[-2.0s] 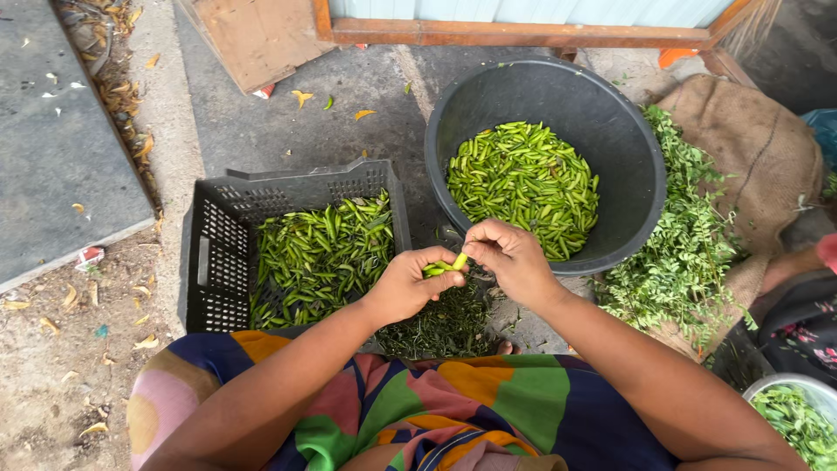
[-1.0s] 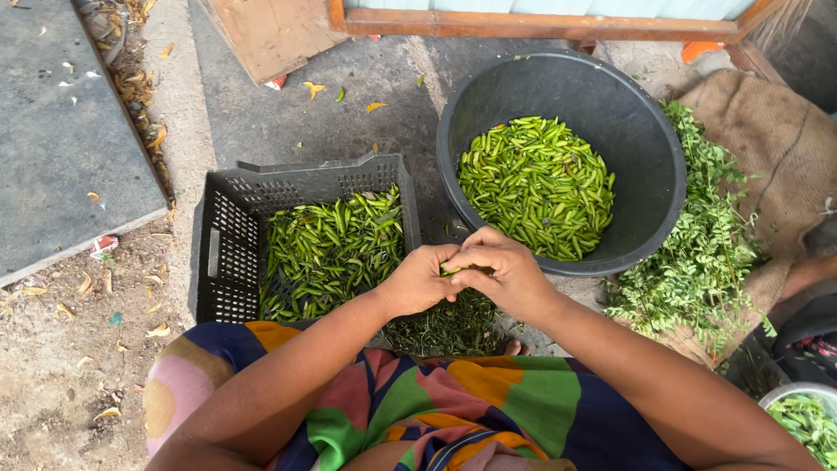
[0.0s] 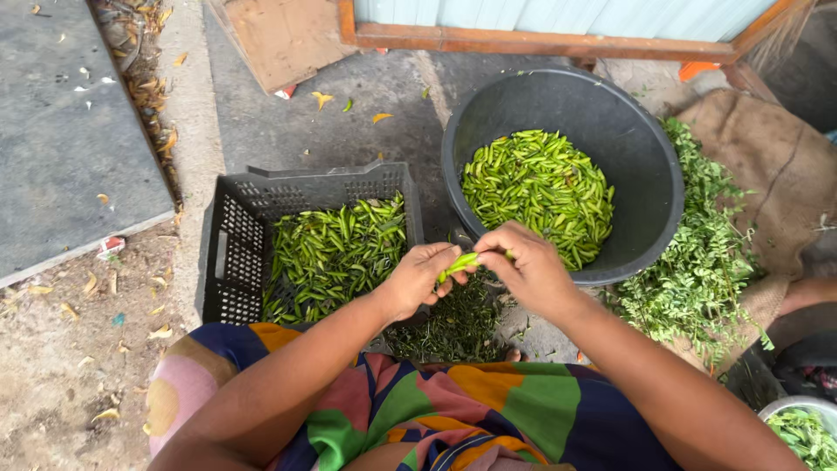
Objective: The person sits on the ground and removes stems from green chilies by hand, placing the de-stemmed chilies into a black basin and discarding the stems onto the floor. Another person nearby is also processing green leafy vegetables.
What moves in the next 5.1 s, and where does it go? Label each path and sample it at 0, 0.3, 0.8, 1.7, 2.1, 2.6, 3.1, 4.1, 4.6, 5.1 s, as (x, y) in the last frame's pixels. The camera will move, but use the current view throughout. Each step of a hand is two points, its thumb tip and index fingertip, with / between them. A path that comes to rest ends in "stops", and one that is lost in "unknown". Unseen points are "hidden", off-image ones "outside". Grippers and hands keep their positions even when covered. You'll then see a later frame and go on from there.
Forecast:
green chili: (462, 263) (465, 262) (462, 263) (538, 218) hidden hidden hidden hidden hidden hidden
green chili: hidden hidden hidden hidden hidden (477, 250) (469, 270) (468, 273) (476, 254) (481, 258)
left hand: (458, 250)/(469, 267) (453, 252)/(459, 263) (445, 259)/(451, 265) (464, 258)/(482, 274) (462, 250)/(480, 266) (465, 258)/(472, 269) (461, 267)/(462, 274) (463, 256)/(474, 274) (467, 269)/(477, 271) (463, 273)/(464, 267)
right hand: (483, 259)/(479, 251) (459, 264)/(454, 255) (472, 265)/(465, 258) (524, 230)/(521, 226) (468, 280)/(460, 268) (490, 251)/(487, 243) (475, 291)/(472, 282) (479, 263)/(480, 265) (481, 266)/(475, 243) (479, 267)/(474, 256)

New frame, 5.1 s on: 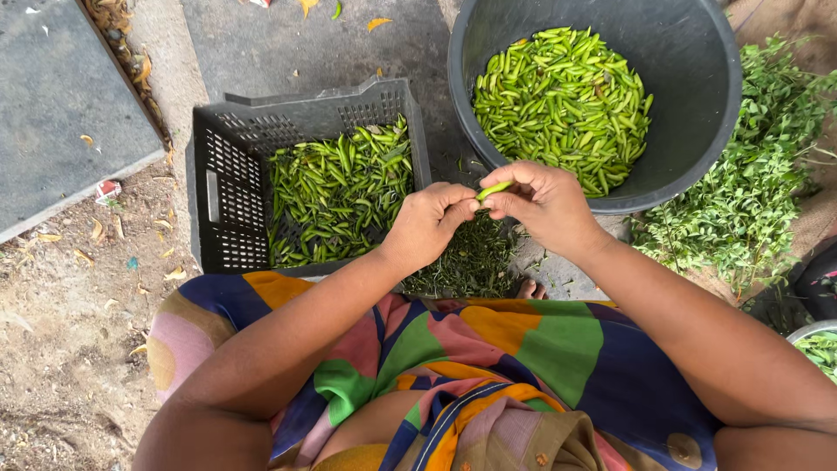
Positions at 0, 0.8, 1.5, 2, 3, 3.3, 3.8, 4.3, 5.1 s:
small handful of green chilies: hidden hidden (451, 226) (447, 225) (478, 250) (477, 278) (505, 255) hidden hidden
left hand: (474, 207)/(475, 201) (479, 197)/(487, 198) (444, 158)/(496, 187) (465, 194)/(485, 177) (499, 209)/(518, 227) (485, 254)/(496, 245) (497, 240)/(501, 238) (501, 242)/(500, 237) unknown
right hand: (492, 200)/(486, 187) (502, 191)/(496, 179) (478, 245)/(456, 235) (519, 198)/(518, 191) (505, 240)/(502, 234) (556, 202)/(559, 201) (594, 164)/(598, 153) (507, 262)/(502, 243) (609, 187)/(617, 148)

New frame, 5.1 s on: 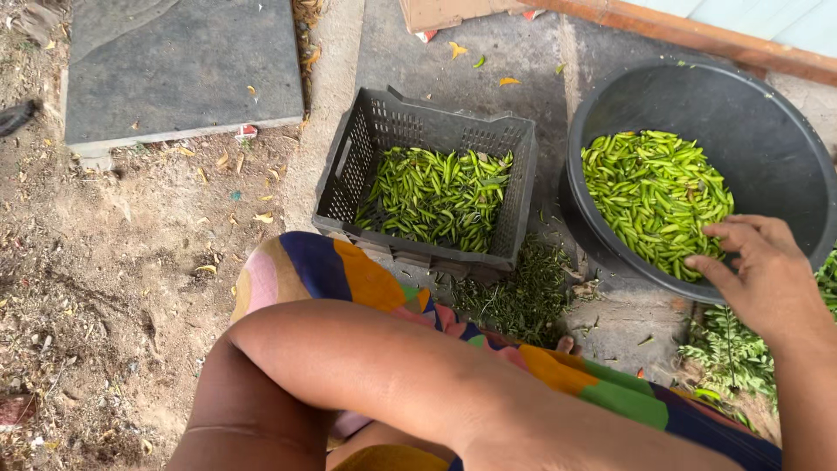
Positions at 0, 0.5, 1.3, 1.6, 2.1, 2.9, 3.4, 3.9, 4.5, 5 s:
large handful of green chilies: hidden hidden hidden hidden hidden hidden (441, 162) (453, 94) (495, 134) (478, 132)
green chili: hidden hidden hidden hidden hidden hidden hidden hidden (536, 160) (693, 188)
right hand: (694, 260)/(711, 228) (691, 287)/(701, 257) (645, 353)/(642, 330) (638, 349)/(636, 328) (634, 340)/(634, 319) (646, 348)/(648, 333) (625, 334)/(628, 315) (578, 229)/(577, 218) (534, 142)/(528, 139) (700, 164)/(700, 163)

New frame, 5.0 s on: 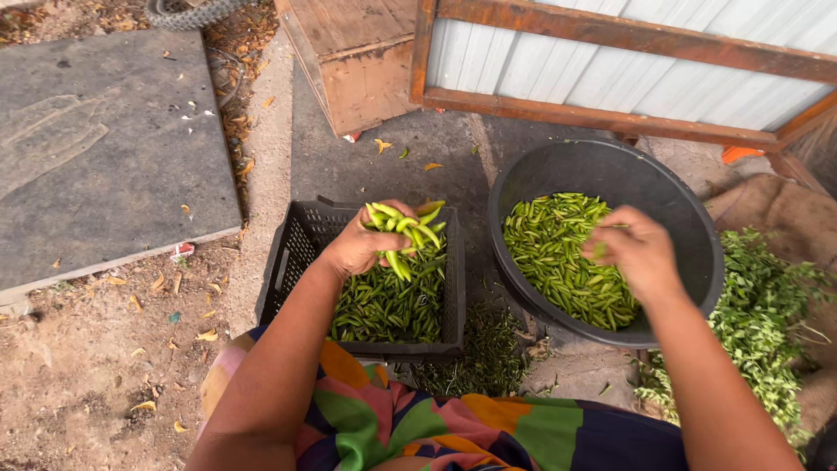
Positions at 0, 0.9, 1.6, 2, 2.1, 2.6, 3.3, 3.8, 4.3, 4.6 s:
large handful of green chilies: (403, 234) (416, 269) (404, 296) (370, 271) (367, 265) (404, 303) (438, 308) (439, 255) (460, 259) (453, 252)
orange-green chili: (430, 207) (459, 245) (452, 266) (418, 256) (411, 252) hidden hidden hidden hidden hidden
left hand: (408, 244)/(414, 223) (414, 287)/(421, 273) (406, 315)/(413, 297) (376, 292)/(380, 278) (375, 285)/(380, 271) (405, 313)/(414, 305) (432, 322)/(450, 309) (440, 266)/(453, 247) (461, 264)/(473, 244) (463, 257)/(467, 239)
right hand: (597, 230)/(597, 230) (519, 341)/(531, 342) (506, 365)/(508, 361) (483, 365)/(482, 358) (499, 343)/(498, 339) (457, 292)/(451, 273) (477, 309)/(473, 305) (534, 286)/(524, 286) (517, 264)/(515, 247) (478, 253)/(475, 237)

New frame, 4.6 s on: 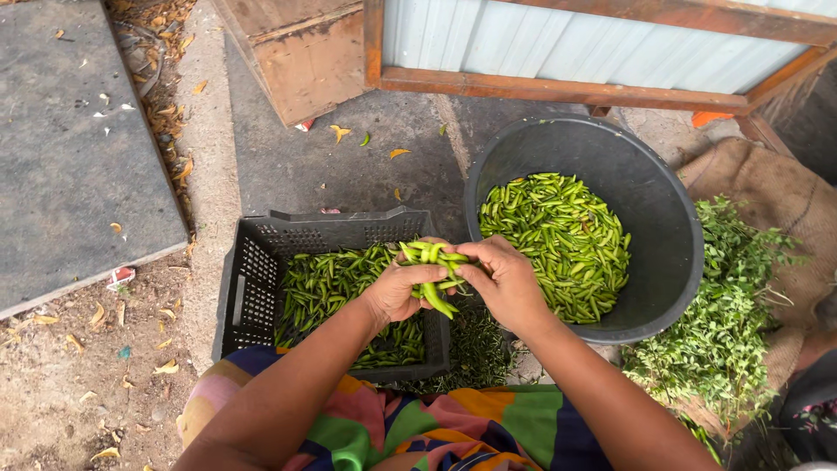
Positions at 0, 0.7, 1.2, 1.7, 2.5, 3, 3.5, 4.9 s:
large handful of green chilies: (432, 270) (394, 272) (378, 259) (362, 255) (442, 283) (448, 313) (451, 302) (434, 280)
orange-green chili: hidden hidden (414, 297) (564, 259) (548, 273) (537, 283) stops
left hand: (442, 272)/(446, 251) (403, 274)/(406, 253) (392, 262)/(390, 246) (373, 257)/(369, 240) (454, 292)/(455, 269) (464, 325)/(471, 302) (461, 312)/(463, 293) (440, 282)/(440, 262)
right hand: (459, 270)/(455, 252) (423, 275)/(418, 260) (406, 245)/(403, 238) (571, 207)/(576, 186) (511, 287)/(507, 270) (455, 301)/(451, 283) (486, 272)/(480, 262) (535, 290)/(538, 271)

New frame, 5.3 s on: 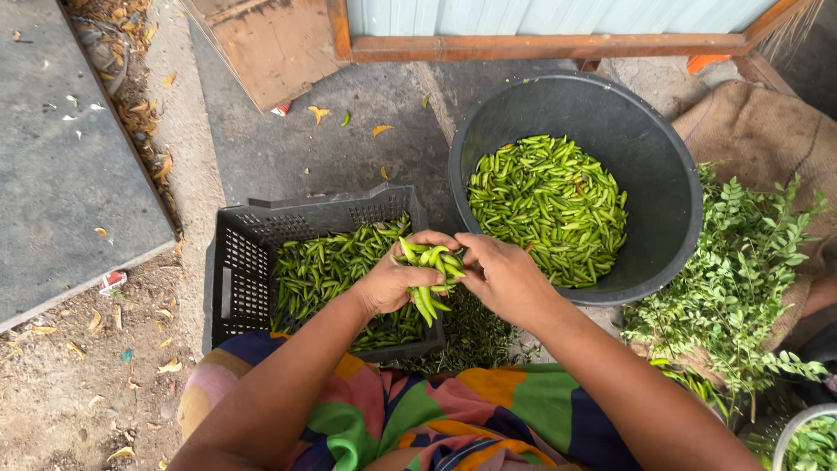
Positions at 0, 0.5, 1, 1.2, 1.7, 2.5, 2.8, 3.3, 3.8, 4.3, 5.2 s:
large handful of green chilies: (430, 271) (428, 260) (416, 251) (415, 246) (419, 257) (429, 263) (428, 261) (433, 265) (431, 270) (429, 262) (404, 262)
green chili: hidden (456, 249) (550, 237) (609, 229) hidden hidden hidden hidden hidden hidden hidden
green chili: hidden hidden hidden hidden (451, 244) (468, 229) hidden hidden hidden hidden hidden
left hand: (440, 277)/(451, 247) (440, 266)/(448, 237) (428, 247)/(423, 233) (425, 243)/(420, 229) (433, 250)/(432, 237) (442, 261)/(443, 244) (441, 256)/(439, 243) (450, 261)/(446, 250) (450, 267)/(447, 253) (446, 259)/(441, 245) (415, 260)/(411, 244)
right hand: (464, 278)/(458, 238) (471, 259)/(468, 244) (553, 227)/(554, 229) (601, 196)/(605, 203) (478, 280)/(461, 264) (490, 227)/(489, 223) (532, 228)/(532, 223) (495, 272)/(500, 247) (465, 277)/(459, 260) (507, 254)/(503, 249) (524, 226)/(520, 227)

